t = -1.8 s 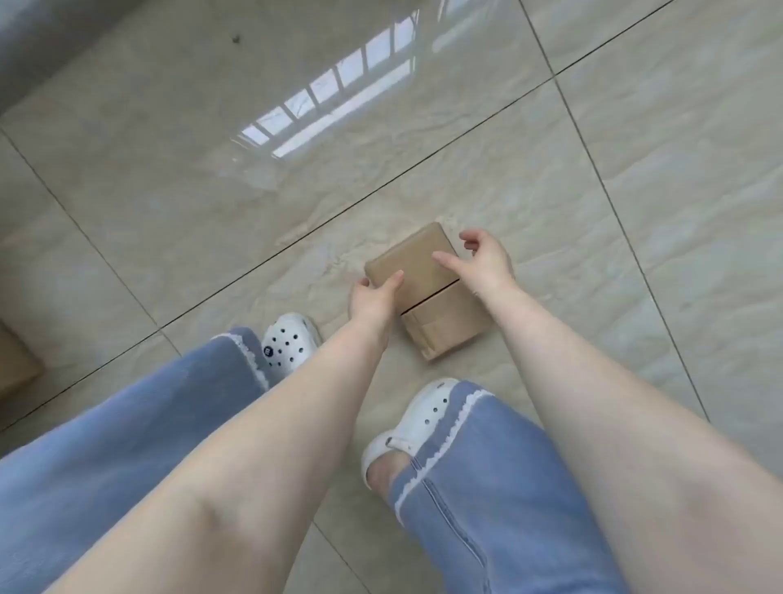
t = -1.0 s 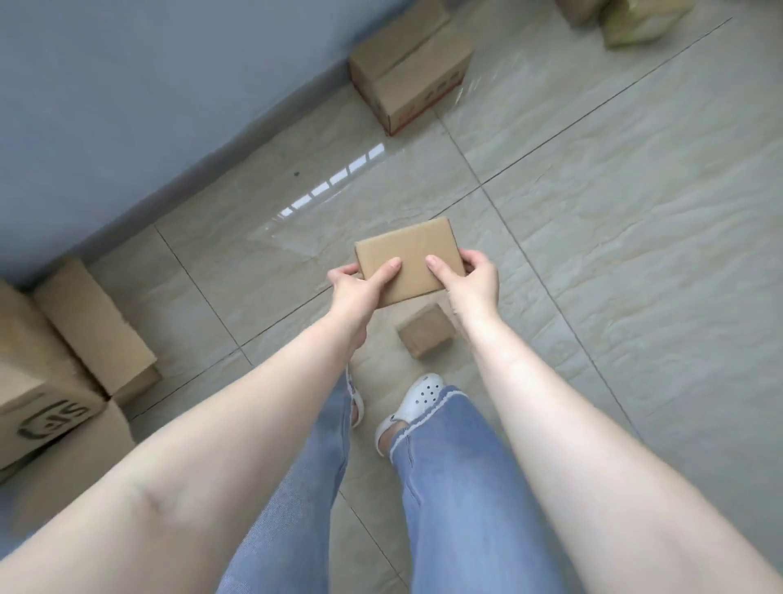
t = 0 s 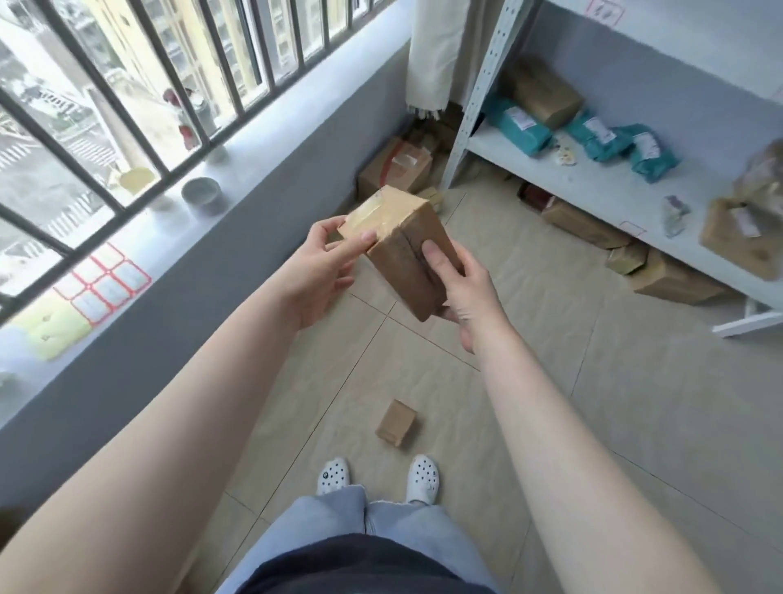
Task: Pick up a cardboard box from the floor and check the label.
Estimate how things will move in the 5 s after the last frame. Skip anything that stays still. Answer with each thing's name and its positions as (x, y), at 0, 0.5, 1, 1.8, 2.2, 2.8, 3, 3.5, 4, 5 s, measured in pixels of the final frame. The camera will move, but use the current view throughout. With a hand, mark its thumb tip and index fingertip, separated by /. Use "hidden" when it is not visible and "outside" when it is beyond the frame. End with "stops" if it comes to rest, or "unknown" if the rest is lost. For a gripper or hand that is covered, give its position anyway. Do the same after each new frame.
small cardboard box with white shipping label: (401, 247) (368, 263) (381, 247) (392, 240) (395, 220) (374, 212) (386, 225) (396, 224) (456, 246) (774, 265)
left hand: (375, 235)/(356, 222) (379, 217)/(329, 224) (376, 244)/(357, 239) (386, 215)/(321, 181) (364, 223)/(312, 228) (372, 225)/(340, 198) (374, 233)/(350, 186) (384, 236)/(378, 208) (448, 254)/(440, 231) (775, 269)/(741, 253)
right hand: (423, 243)/(424, 239) (372, 247)/(385, 249) (399, 230)/(381, 248) (422, 237)/(422, 246) (422, 232)/(413, 245) (403, 237)/(418, 236) (401, 226)/(419, 216) (402, 228)/(416, 216) (463, 251)/(465, 244) outside/(778, 267)

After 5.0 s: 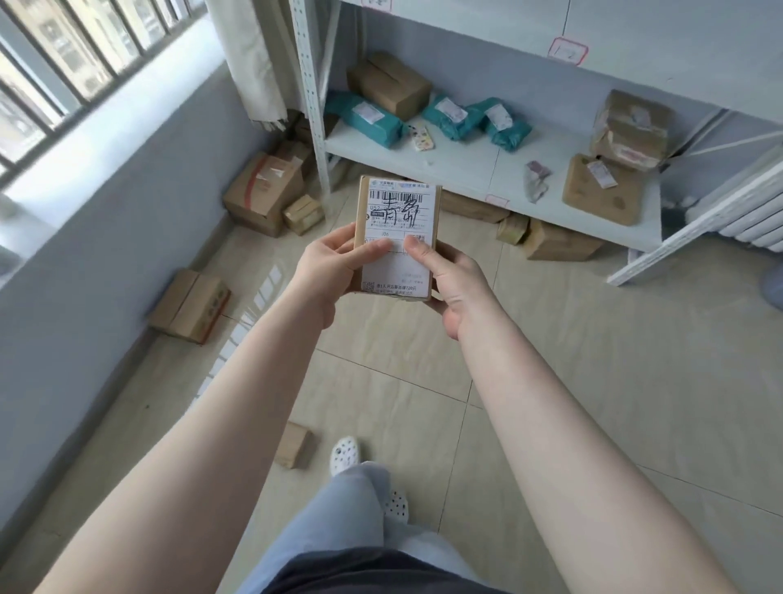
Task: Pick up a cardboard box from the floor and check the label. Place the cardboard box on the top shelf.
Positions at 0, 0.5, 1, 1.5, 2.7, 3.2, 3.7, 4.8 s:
small cardboard box with white shipping label: (398, 238) (414, 78) outside outside outside outside outside outside
left hand: (391, 242)/(386, 229) (410, 78)/(404, 80) outside outside outside outside outside outside
right hand: (403, 238)/(405, 238) (421, 73)/(422, 78) outside outside outside outside outside outside

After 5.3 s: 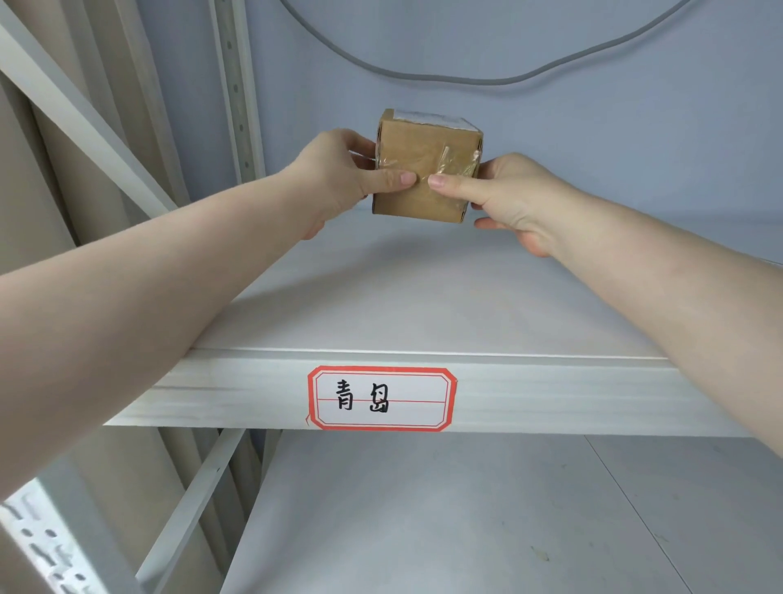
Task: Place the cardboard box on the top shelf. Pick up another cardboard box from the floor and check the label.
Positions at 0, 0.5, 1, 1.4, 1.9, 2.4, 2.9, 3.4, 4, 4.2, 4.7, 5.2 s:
small cardboard box with white shipping label: (426, 167) (422, 206) (425, 215) (426, 216) (426, 216) (426, 216) (428, 217) (428, 217) hidden hidden hidden hidden
left hand: (419, 181)/(386, 162) (414, 222)/(387, 207) (418, 226)/(388, 213) (420, 220)/(391, 216) (424, 222)/(392, 221) (427, 215)/(383, 205) (379, 150)/(347, 138) (111, 423)/(111, 412) unknown
right hand: (425, 179)/(438, 182) (421, 216)/(440, 218) (422, 221)/(446, 228) (423, 221)/(447, 229) (424, 220)/(450, 227) (421, 214)/(453, 216) (478, 156)/(497, 154) (336, 365)/(304, 359) unknown

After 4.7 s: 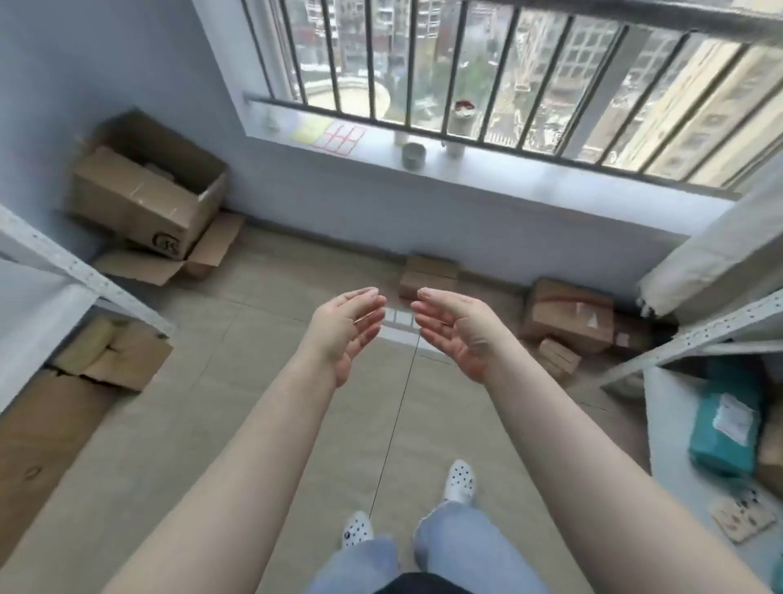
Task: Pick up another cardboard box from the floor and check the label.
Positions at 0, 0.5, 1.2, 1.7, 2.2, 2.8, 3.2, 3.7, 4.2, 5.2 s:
small creased cardboard box with scribbled label: hidden (311, 383) (311, 383) (311, 383) (311, 383) (311, 383) (311, 383) (315, 385) (321, 355) (280, 161)
left hand: (377, 294)/(377, 291) (247, 388)/(245, 388) (80, 347)/(77, 348) (105, 275)/(100, 274) (194, 238)/(193, 235) (268, 287)/(270, 288) (301, 344)/(303, 341) (315, 375)/(319, 368) (314, 347)/(313, 339) (235, 137)/(301, 150)
right hand: (419, 293)/(416, 295) (295, 362)/(297, 367) (167, 337)/(179, 344) (156, 287)/(166, 298) (221, 259)/(225, 271) (265, 317)/(266, 330) (294, 357)/(291, 376) (312, 381)/(307, 387) (315, 349)/(317, 357) (246, 135)/(298, 155)

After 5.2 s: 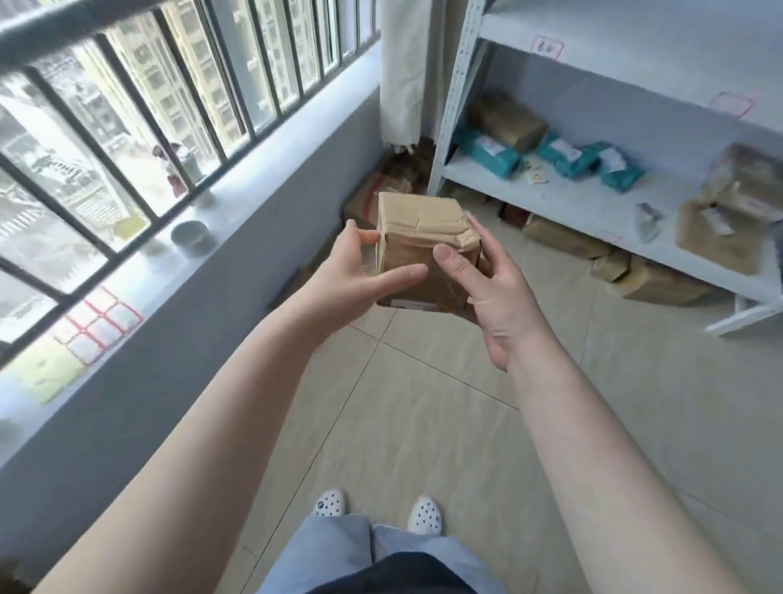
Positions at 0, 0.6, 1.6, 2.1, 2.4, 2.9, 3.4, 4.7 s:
small creased cardboard box with scribbled label: (425, 251) (376, 216) (386, 187) (370, 231) (370, 245) (373, 192) (428, 184) (583, 47)
left hand: (432, 264)/(387, 237) (358, 202)/(335, 205) (349, 170)/(340, 235) (337, 226)/(344, 182) (343, 229)/(357, 155) (359, 202)/(302, 163) (414, 180)/(416, 145) (582, 34)/(580, 40)
right hand: (433, 250)/(455, 213) (375, 213)/(416, 174) (383, 178)/(393, 169) (371, 209)/(436, 123) (349, 233)/(376, 179) (375, 175)/(399, 177) (432, 182)/(435, 177) (595, 34)/(594, 37)

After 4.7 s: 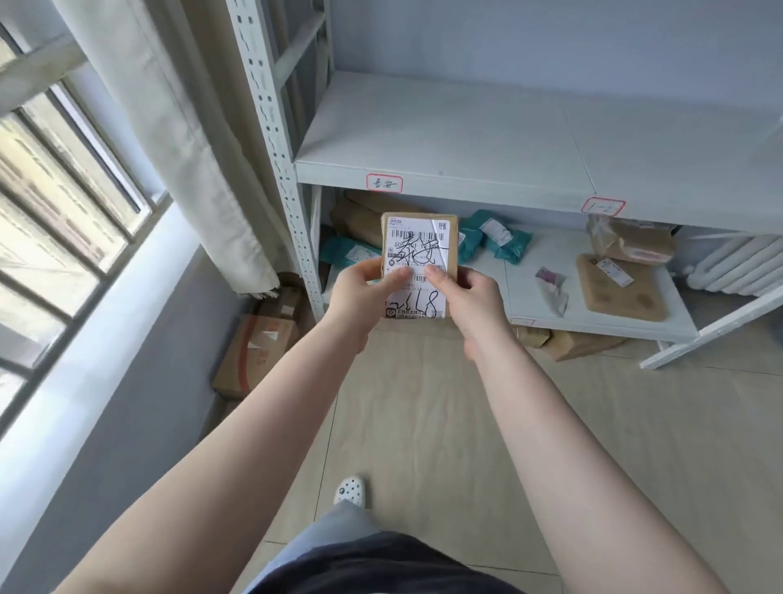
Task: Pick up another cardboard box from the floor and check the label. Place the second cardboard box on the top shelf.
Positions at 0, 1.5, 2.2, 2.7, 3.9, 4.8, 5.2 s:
small creased cardboard box with scribbled label: (418, 265) (429, 96) (427, 86) (431, 85) (432, 85) stops
left hand: (409, 267)/(409, 264) (425, 94)/(421, 102) (421, 105)/(412, 89) (427, 97)/(419, 81) (431, 99)/(420, 84) (430, 95)/(423, 84) (435, 79)/(427, 83)
right hand: (427, 265)/(428, 261) (434, 91)/(435, 100) (433, 91)/(434, 91) (431, 106)/(437, 102) (431, 103)/(443, 99) (431, 98)/(443, 101) (441, 82)/(440, 94)

